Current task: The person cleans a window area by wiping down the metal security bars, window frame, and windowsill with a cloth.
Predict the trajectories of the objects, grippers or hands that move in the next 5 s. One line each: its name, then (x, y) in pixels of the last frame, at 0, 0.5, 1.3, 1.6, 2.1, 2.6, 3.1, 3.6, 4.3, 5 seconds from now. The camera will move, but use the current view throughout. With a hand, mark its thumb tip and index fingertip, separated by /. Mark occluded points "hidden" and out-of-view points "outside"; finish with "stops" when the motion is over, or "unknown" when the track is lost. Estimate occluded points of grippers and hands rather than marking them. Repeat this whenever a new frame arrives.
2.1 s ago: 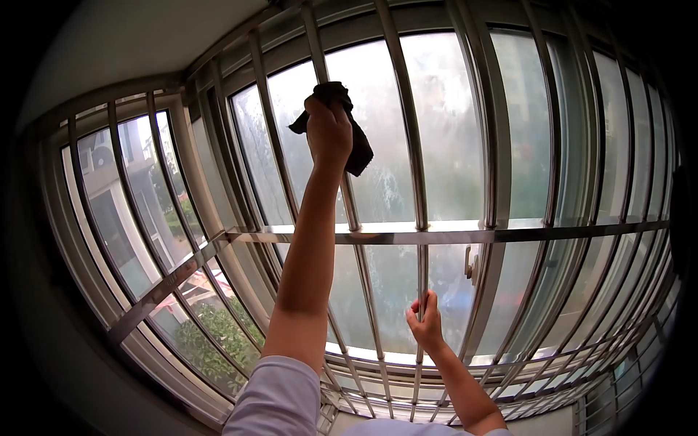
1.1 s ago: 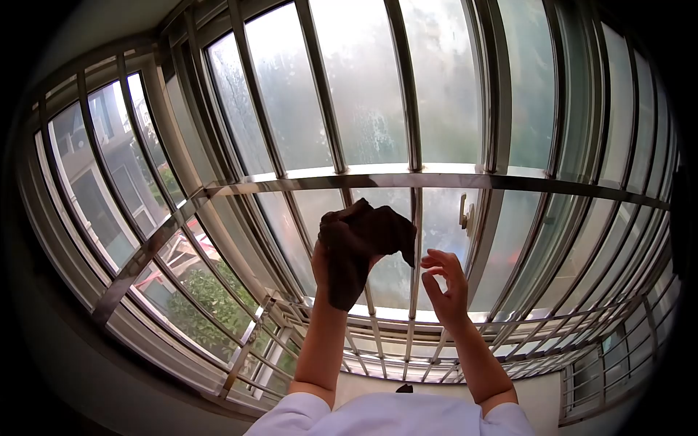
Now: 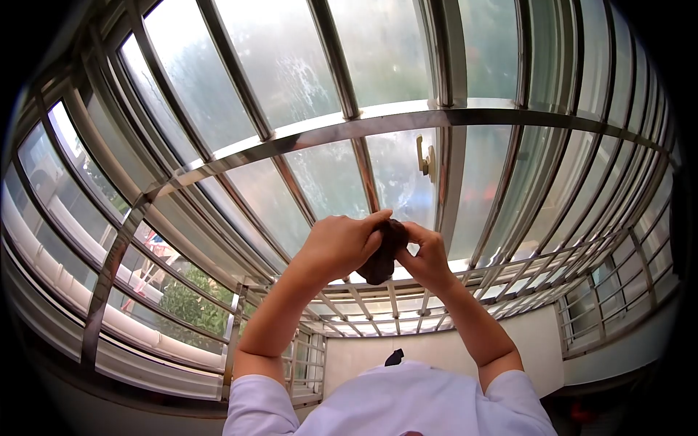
dark brown cloth: (382, 251) (370, 249) (296, 15) outside outside outside (383, 77) (427, 60) hidden outside
left hand: (376, 232)/(388, 211) (367, 217)/(366, 221) (261, 77)/(248, 82) (258, 83)/(245, 91) (262, 89)/(246, 91) (261, 91)/(245, 92) (267, 91)/(248, 90) (272, 93)/(251, 90) stops
right hand: (396, 247)/(393, 221) (400, 260)/(406, 247) (306, 42)/outside outside unknown

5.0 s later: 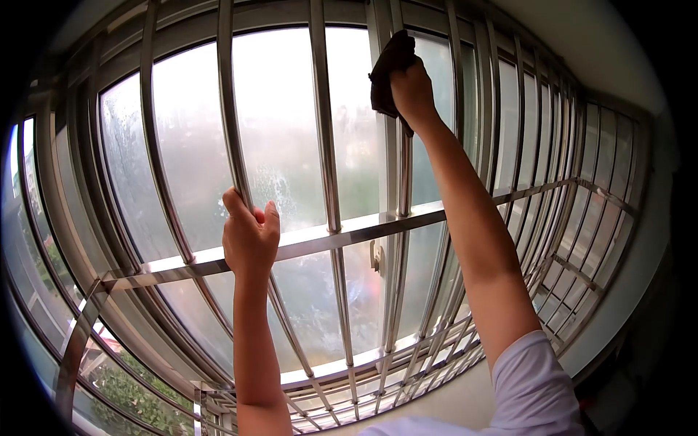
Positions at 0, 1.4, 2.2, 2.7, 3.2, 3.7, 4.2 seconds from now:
dark brown cloth: (390, 76) (434, 71) (429, 64) (444, 157) (546, 174) (483, 91) (477, 40)
left hand: (269, 205)/(244, 199) (410, 167)/(382, 135) (410, 171)/(397, 169) (412, 171)/(397, 172) (413, 172)/(397, 168) (408, 174)/(394, 169) (407, 175)/(394, 170)
right hand: (392, 65)/(402, 61) (446, 57)/(460, 51) (442, 44)/(440, 43) (452, 144)/(451, 131) (555, 160)/(552, 157) (485, 82)/(493, 80) (483, 32)/(487, 29)

